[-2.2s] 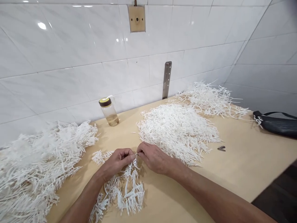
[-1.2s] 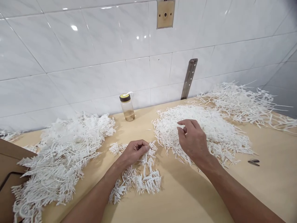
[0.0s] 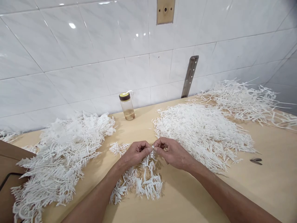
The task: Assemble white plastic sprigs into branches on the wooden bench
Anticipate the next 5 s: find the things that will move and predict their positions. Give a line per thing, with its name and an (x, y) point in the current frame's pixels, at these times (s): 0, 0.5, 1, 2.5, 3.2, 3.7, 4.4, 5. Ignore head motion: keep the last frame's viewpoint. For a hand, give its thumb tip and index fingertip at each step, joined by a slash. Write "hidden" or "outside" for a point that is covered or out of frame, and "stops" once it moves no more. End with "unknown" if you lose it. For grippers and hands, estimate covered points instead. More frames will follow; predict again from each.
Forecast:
left hand: (154, 149)/(150, 155) (155, 151)/(151, 157) (155, 151)/(150, 156) (154, 151)/(149, 156) (154, 152)/(148, 156) (154, 149)/(149, 154) (151, 147)/(148, 152) (151, 146)/(144, 154)
right hand: (156, 148)/(156, 150) (155, 148)/(156, 152) (154, 149)/(155, 151) (156, 150)/(156, 152) (161, 143)/(159, 147) (170, 132)/(166, 129) (154, 147)/(154, 150) (152, 150)/(154, 155)

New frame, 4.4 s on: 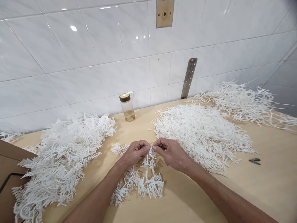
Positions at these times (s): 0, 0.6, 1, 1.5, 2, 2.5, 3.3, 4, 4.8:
left hand: (151, 147)/(148, 152) (151, 146)/(144, 154) (153, 146)/(146, 154) (149, 140)/(144, 148) (149, 140)/(145, 149) (152, 141)/(147, 151) (151, 147)/(150, 151) (152, 147)/(148, 153) (147, 144)/(144, 149)
right hand: (154, 147)/(154, 150) (152, 150)/(154, 155) (154, 150)/(156, 156) (150, 157)/(152, 163) (154, 146)/(152, 149) (150, 151)/(152, 155) (153, 153)/(155, 156) (152, 152)/(153, 155) (150, 159)/(152, 165)

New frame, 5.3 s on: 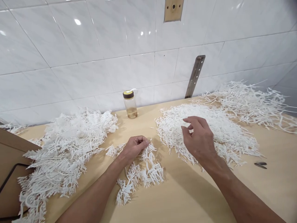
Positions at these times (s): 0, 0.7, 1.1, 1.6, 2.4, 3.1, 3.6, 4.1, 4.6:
white plastic branch with sprigs: (141, 172) (142, 173) (143, 175) (141, 172) (143, 174) (138, 172) (145, 173) (145, 175) (147, 176)
left hand: (152, 141)/(147, 147) (154, 142)/(150, 148) (155, 142)/(150, 148) (151, 140)/(146, 146) (153, 139)/(148, 147) (148, 135)/(143, 142) (152, 141)/(147, 146) (155, 140)/(152, 146) (159, 145)/(155, 144)
right hand: (184, 126)/(182, 123) (153, 150)/(154, 154) (156, 151)/(157, 156) (171, 132)/(173, 135) (154, 149)/(156, 154) (147, 165)/(149, 171) (185, 125)/(185, 125) (159, 142)/(162, 149) (159, 143)/(161, 148)

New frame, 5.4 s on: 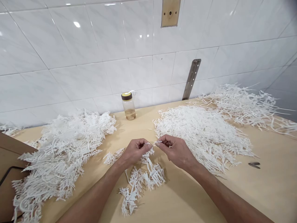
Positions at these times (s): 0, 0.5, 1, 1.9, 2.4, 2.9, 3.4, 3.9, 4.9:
right hand: (158, 143)/(158, 146) (158, 144)/(157, 147) (157, 145)/(157, 149) (158, 146)/(157, 150) (160, 145)/(159, 148) (172, 135)/(172, 139) (178, 128)/(177, 129) (177, 131)/(172, 128) (164, 139)/(162, 145)

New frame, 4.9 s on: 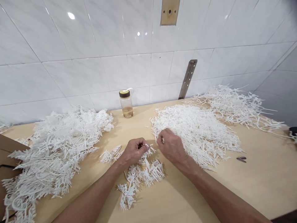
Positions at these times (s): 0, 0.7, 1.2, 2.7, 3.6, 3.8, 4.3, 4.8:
left hand: (152, 146)/(147, 150) (151, 142)/(149, 144) (152, 145)/(149, 149) (147, 142)/(148, 143) (145, 144)/(148, 146) (146, 145)/(148, 149) (146, 147)/(145, 152) (147, 139)/(146, 144)
right hand: (162, 136)/(160, 142) (153, 142)/(151, 144) (156, 141)/(155, 145) (149, 144)/(151, 148) (154, 146)/(153, 148) (154, 146)/(152, 148) (154, 146)/(153, 150) (163, 136)/(163, 138)

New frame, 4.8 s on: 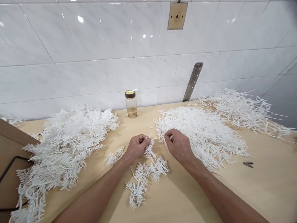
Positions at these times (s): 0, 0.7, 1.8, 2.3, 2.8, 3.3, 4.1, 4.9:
right hand: (167, 136)/(167, 138) (166, 136)/(166, 138) (166, 135)/(163, 134) (159, 143)/(156, 141) (157, 144)/(154, 141) (159, 138)/(156, 139) (156, 141)/(155, 143) (155, 144)/(154, 146)

